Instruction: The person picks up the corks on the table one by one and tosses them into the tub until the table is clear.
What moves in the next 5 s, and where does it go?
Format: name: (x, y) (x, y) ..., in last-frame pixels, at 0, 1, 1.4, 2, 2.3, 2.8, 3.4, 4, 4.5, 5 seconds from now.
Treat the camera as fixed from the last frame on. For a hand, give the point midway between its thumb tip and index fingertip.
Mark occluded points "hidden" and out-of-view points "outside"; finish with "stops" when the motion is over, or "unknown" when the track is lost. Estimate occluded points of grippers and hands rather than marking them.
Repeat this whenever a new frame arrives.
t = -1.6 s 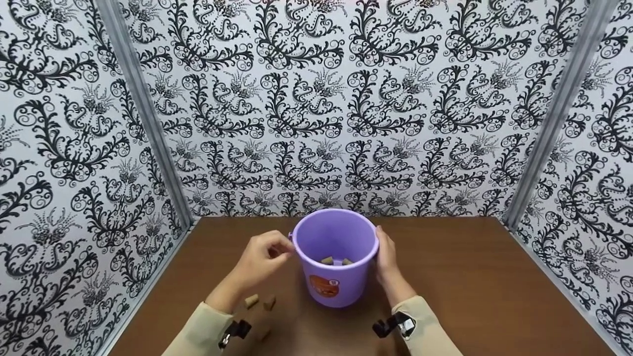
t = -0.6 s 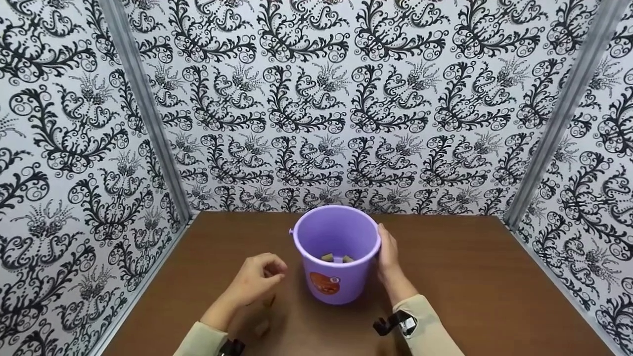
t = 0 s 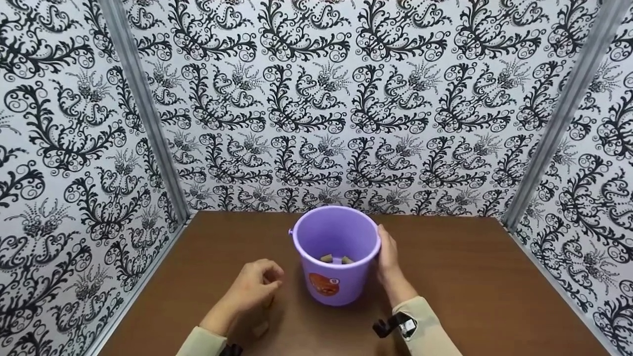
left hand: (282, 283) (282, 292) (282, 295) (279, 297) (279, 297) (278, 303) (274, 306) (274, 304) (273, 304) (277, 300)

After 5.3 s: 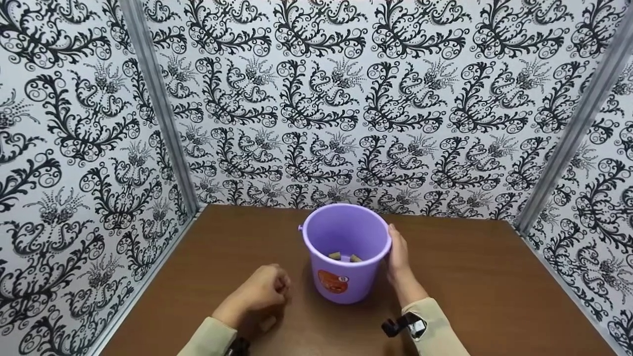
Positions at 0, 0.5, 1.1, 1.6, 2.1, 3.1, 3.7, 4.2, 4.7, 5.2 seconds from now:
tan cork: hidden (282, 285) (282, 282) (284, 280) (288, 279) (293, 265) (294, 254) (295, 252) (294, 243) (299, 238)
left hand: (286, 295) (283, 292) (283, 286) (285, 285) (288, 285) (296, 272) (298, 262) (297, 259) (299, 250) (303, 244)

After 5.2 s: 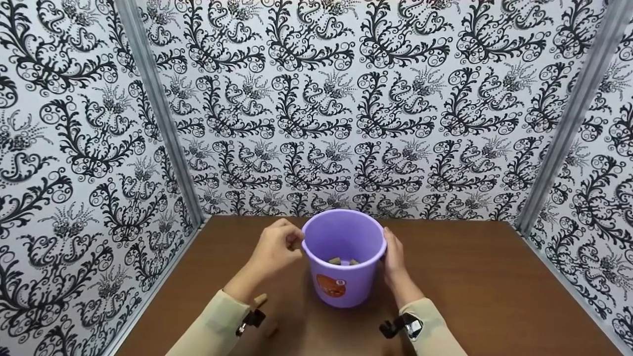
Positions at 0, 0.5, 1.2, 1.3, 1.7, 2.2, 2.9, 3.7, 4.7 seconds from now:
tan cork: (296, 243) (301, 239) (308, 233) (309, 233) (314, 231) (322, 231) (334, 229) (340, 227) hidden
left hand: (300, 249) (308, 243) (313, 237) (315, 237) (318, 235) (328, 236) (340, 234) stops

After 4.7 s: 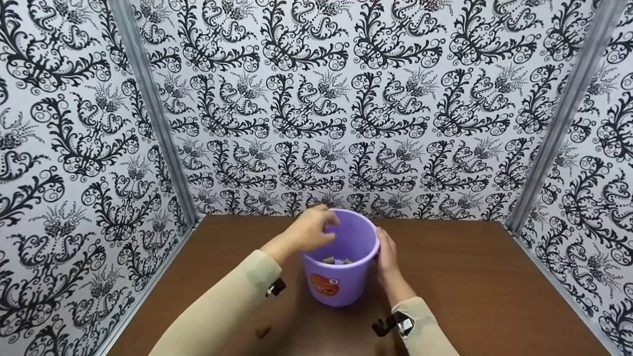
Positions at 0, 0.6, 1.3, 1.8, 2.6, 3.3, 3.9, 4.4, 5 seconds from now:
left hand: (338, 233) (322, 236) (299, 250) (290, 262) (280, 282) (282, 300) (282, 313) (281, 319) (282, 326)

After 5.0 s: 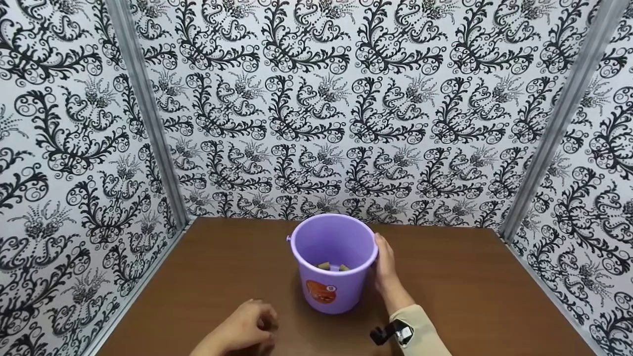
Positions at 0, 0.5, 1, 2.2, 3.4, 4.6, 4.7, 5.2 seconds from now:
tan cork: hidden hidden hidden hidden (272, 332) (275, 305) (275, 302) (282, 284)
left hand: (277, 334) (274, 340) (272, 340) (262, 343) (275, 341) (279, 311) (280, 309) (289, 292)

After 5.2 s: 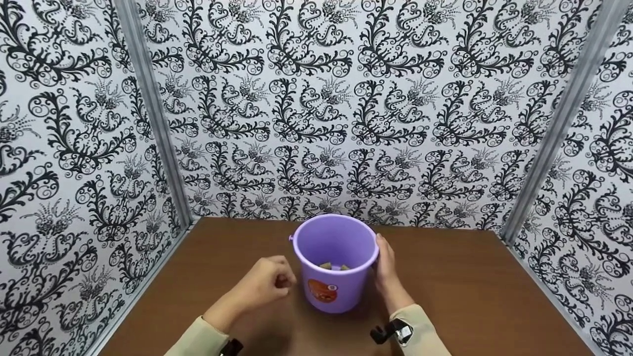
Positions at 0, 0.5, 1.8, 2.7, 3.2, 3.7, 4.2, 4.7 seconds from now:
tan cork: (284, 282) (284, 271) (298, 250) (320, 236) (325, 224) (329, 219) (335, 224) hidden
left hand: (291, 290) (293, 278) (308, 257) (326, 245) (330, 233) (335, 231) (343, 236) (349, 238)

